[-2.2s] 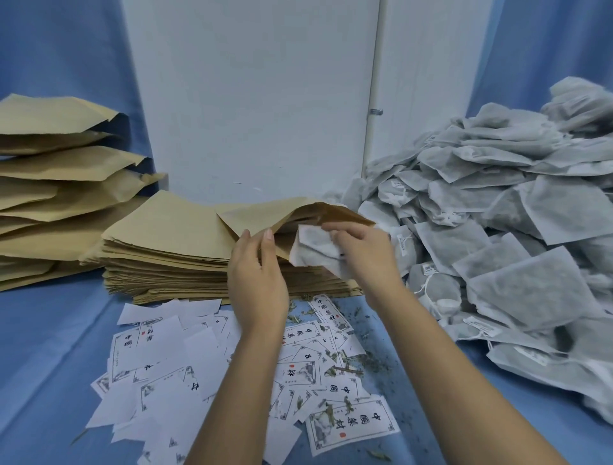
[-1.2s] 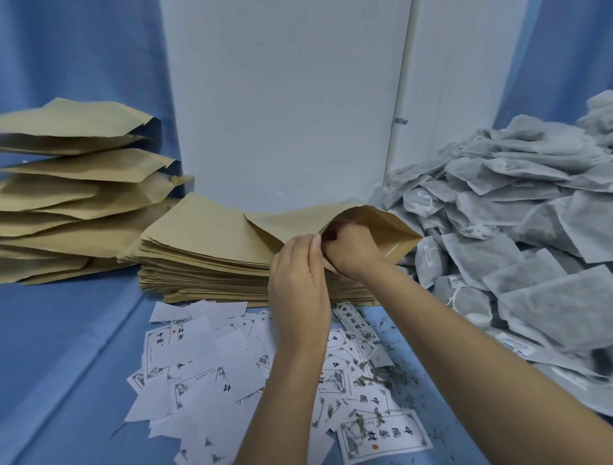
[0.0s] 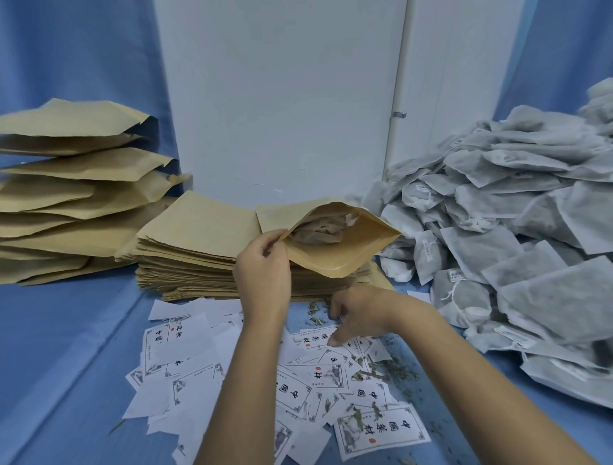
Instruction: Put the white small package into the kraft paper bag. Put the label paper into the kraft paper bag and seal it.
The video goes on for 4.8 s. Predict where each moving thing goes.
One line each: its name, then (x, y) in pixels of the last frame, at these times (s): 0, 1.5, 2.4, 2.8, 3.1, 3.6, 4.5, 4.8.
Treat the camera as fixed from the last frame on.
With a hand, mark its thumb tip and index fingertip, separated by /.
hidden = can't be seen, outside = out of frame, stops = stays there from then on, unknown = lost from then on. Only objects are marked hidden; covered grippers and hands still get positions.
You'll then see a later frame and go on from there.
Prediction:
kraft paper bag: (326, 232) (317, 224) (310, 223) (309, 222) (316, 227) (322, 233) stops
printed label paper: (316, 339) (320, 244) hidden hidden hidden hidden hidden hidden
left hand: (275, 244)/(288, 226) (283, 239)/(297, 225) (289, 236)/(302, 223) (282, 233)/(294, 223) (261, 224)/(264, 222) (298, 261)/(291, 271) (297, 259)/(290, 265) (293, 260)/(283, 266)
right hand: (325, 341)/(328, 316) (336, 245)/(337, 257) (313, 234)/(315, 241) (298, 230)/(300, 236) (297, 251)/(306, 292) (301, 259)/(295, 265) (321, 255)/(322, 264) (327, 253)/(324, 265)

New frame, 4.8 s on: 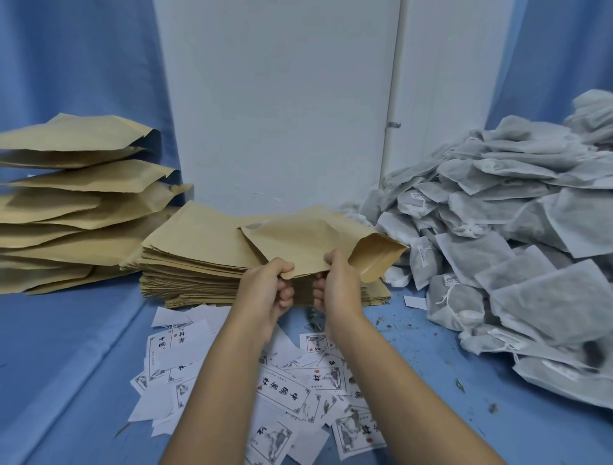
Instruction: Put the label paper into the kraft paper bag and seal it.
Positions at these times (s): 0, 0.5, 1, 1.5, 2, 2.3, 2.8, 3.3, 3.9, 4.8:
kraft paper bag: (319, 244) (319, 241) (304, 244) (290, 244) (268, 247) (249, 244) (246, 244) (269, 248) (273, 249) (158, 171)
left hand: (292, 266)/(283, 272) (279, 262)/(277, 269) (291, 265)/(298, 281) (281, 265)/(281, 276) (293, 269)/(294, 284) (292, 269)/(291, 283) (293, 271)/(292, 286) (279, 267)/(277, 279) (219, 275)/(215, 280) (191, 209)/(167, 186)
right hand: (324, 260)/(322, 271) (323, 266)/(313, 275) (304, 269)/(303, 283) (309, 268)/(315, 279) (297, 274)/(299, 287) (299, 275)/(305, 283) (295, 269)/(292, 285) (309, 262)/(307, 273) (326, 268)/(326, 279) (252, 223)/(251, 209)

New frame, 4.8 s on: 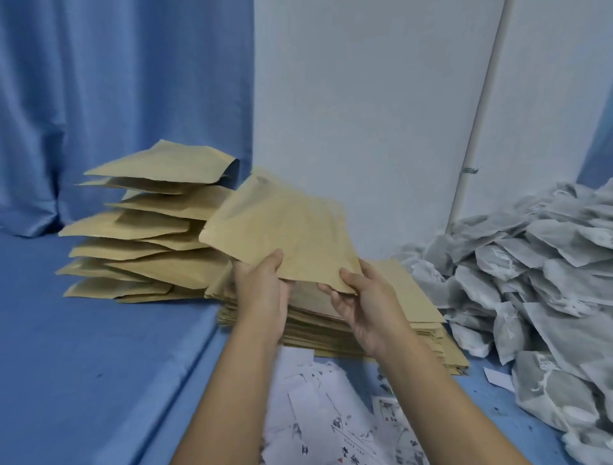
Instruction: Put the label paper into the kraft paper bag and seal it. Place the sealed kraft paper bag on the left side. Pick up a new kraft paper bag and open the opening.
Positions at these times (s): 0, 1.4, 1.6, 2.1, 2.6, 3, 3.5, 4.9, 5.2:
kraft paper bag: (285, 233) (146, 137) (146, 137) hidden hidden hidden hidden hidden hidden
kraft paper bag: (383, 292) (383, 292) (383, 292) (356, 290) (341, 257) (363, 291) (368, 297) (372, 253) (368, 280)
left hand: (282, 252)/(263, 228) (287, 240)/(287, 237) (326, 308)/(332, 294) (277, 308)/(292, 298) (289, 284)/(289, 248) (382, 327)/(380, 313) (364, 321)/(366, 328) (332, 296)/(345, 282) (333, 325)/(331, 313)
right hand: (337, 272)/(335, 256) (303, 271)/(309, 261) (329, 322)/(340, 319) (378, 320)/(366, 317) (391, 325)/(378, 296) (391, 317)/(399, 317) (369, 333)/(381, 323) (402, 324)/(365, 281) (422, 319)/(397, 274)

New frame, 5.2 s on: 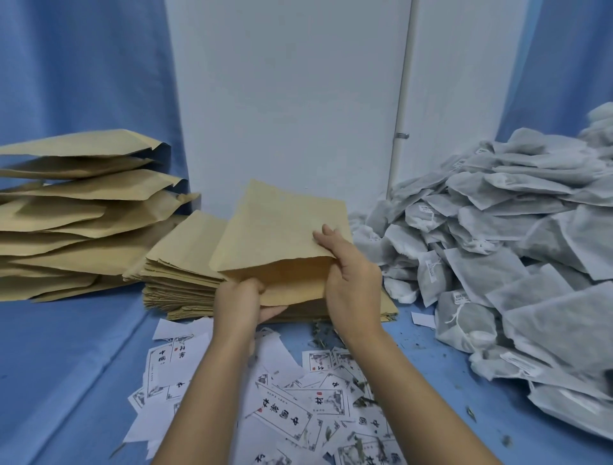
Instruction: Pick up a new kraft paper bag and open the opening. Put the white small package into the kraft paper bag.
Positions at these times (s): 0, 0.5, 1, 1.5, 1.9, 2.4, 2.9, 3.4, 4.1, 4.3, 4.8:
kraft paper bag: (285, 240) (308, 264) (331, 245) (341, 245) (333, 248) (324, 247) (321, 241) (309, 253) (303, 249) (309, 252) (309, 248)
bunch of white small packages: (402, 261) (402, 261) (416, 266) (400, 263) (406, 274) (420, 255) (394, 278) (378, 241) (378, 229) (376, 223) (346, 263)
left hand: (260, 290)/(259, 280) (271, 254)/(276, 246) (274, 243)/(278, 232) (277, 238)/(283, 230) (270, 239)/(276, 233) (261, 238)/(265, 229) (253, 236)/(258, 227) (293, 247)/(294, 235) (288, 243)/(291, 235) (289, 243)/(292, 235) (298, 241)/(298, 231)
right hand: (340, 271)/(314, 231) (331, 244)/(344, 223) (398, 272)/(397, 265) (395, 292)/(394, 276) (404, 308)/(395, 301) (411, 291)/(420, 271) (389, 289)/(397, 271) (390, 239)/(394, 230) (376, 234)/(395, 207) (377, 241)/(391, 209) (375, 278)/(352, 248)

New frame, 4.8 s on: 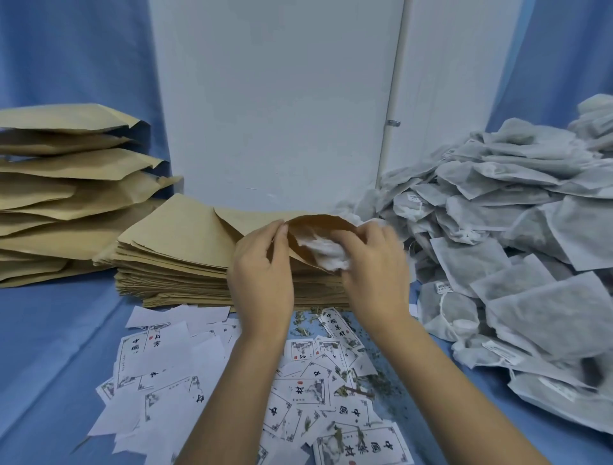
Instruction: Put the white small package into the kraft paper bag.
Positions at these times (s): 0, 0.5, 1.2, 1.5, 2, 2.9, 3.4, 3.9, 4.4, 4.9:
kraft paper bag: (292, 233) (292, 227) (328, 232) (350, 235) (350, 237) (346, 237) (345, 234) (305, 230) (285, 232) (282, 218)
bunch of white small packages: (330, 249) (334, 242) (341, 230) (341, 230) (341, 230) (341, 230) (341, 230) (341, 230) (341, 230) hidden
bunch of white small packages: (450, 313) (450, 313) (450, 313) (455, 300) (441, 257) (400, 286) (389, 282) (383, 245) (382, 261) (366, 277)
left hand: (281, 226)/(282, 215) (286, 231)/(287, 221) (300, 234)/(297, 220) (317, 238)/(315, 222) (311, 234)/(310, 220) (304, 232)/(307, 220) (293, 228)/(296, 213) (256, 220)/(246, 202) (215, 215)/(200, 197) (260, 226)/(247, 205)
right hand: (361, 266)/(338, 234) (313, 237)/(316, 256) (400, 280)/(399, 281) (406, 300)/(446, 278) (422, 289)/(431, 268) (387, 285)/(413, 273) (385, 259)/(390, 283) (388, 237)/(398, 215) (387, 251)/(371, 242) (373, 259)/(348, 248)

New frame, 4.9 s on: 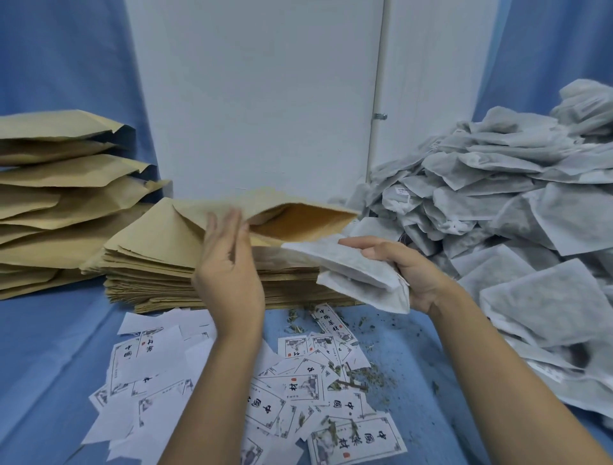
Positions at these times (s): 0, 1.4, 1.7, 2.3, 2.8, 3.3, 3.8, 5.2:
kraft paper bag: (268, 217) (293, 226) (296, 228) (314, 235) (335, 236) (335, 235) (328, 234) (300, 227)
bunch of white small packages: (354, 271) hidden hidden (331, 231) (331, 231) (331, 231) (331, 231) hidden
white small package with tag: hidden hidden hidden hidden (438, 272) (440, 269) (376, 280) hidden
left hand: (247, 226)/(232, 205) (295, 235)/(294, 225) (297, 239)/(298, 232) (304, 240)/(305, 223) (319, 240)/(319, 223) (310, 239)/(312, 223) (298, 238)/(300, 224) (286, 238)/(292, 230)
right hand: (361, 254)/(336, 244) (317, 230)/(304, 236) (306, 234)/(302, 243) (399, 255)/(382, 247) (424, 287)/(439, 284) (415, 283)/(417, 264) (395, 260)/(393, 250) (307, 238)/(295, 246)

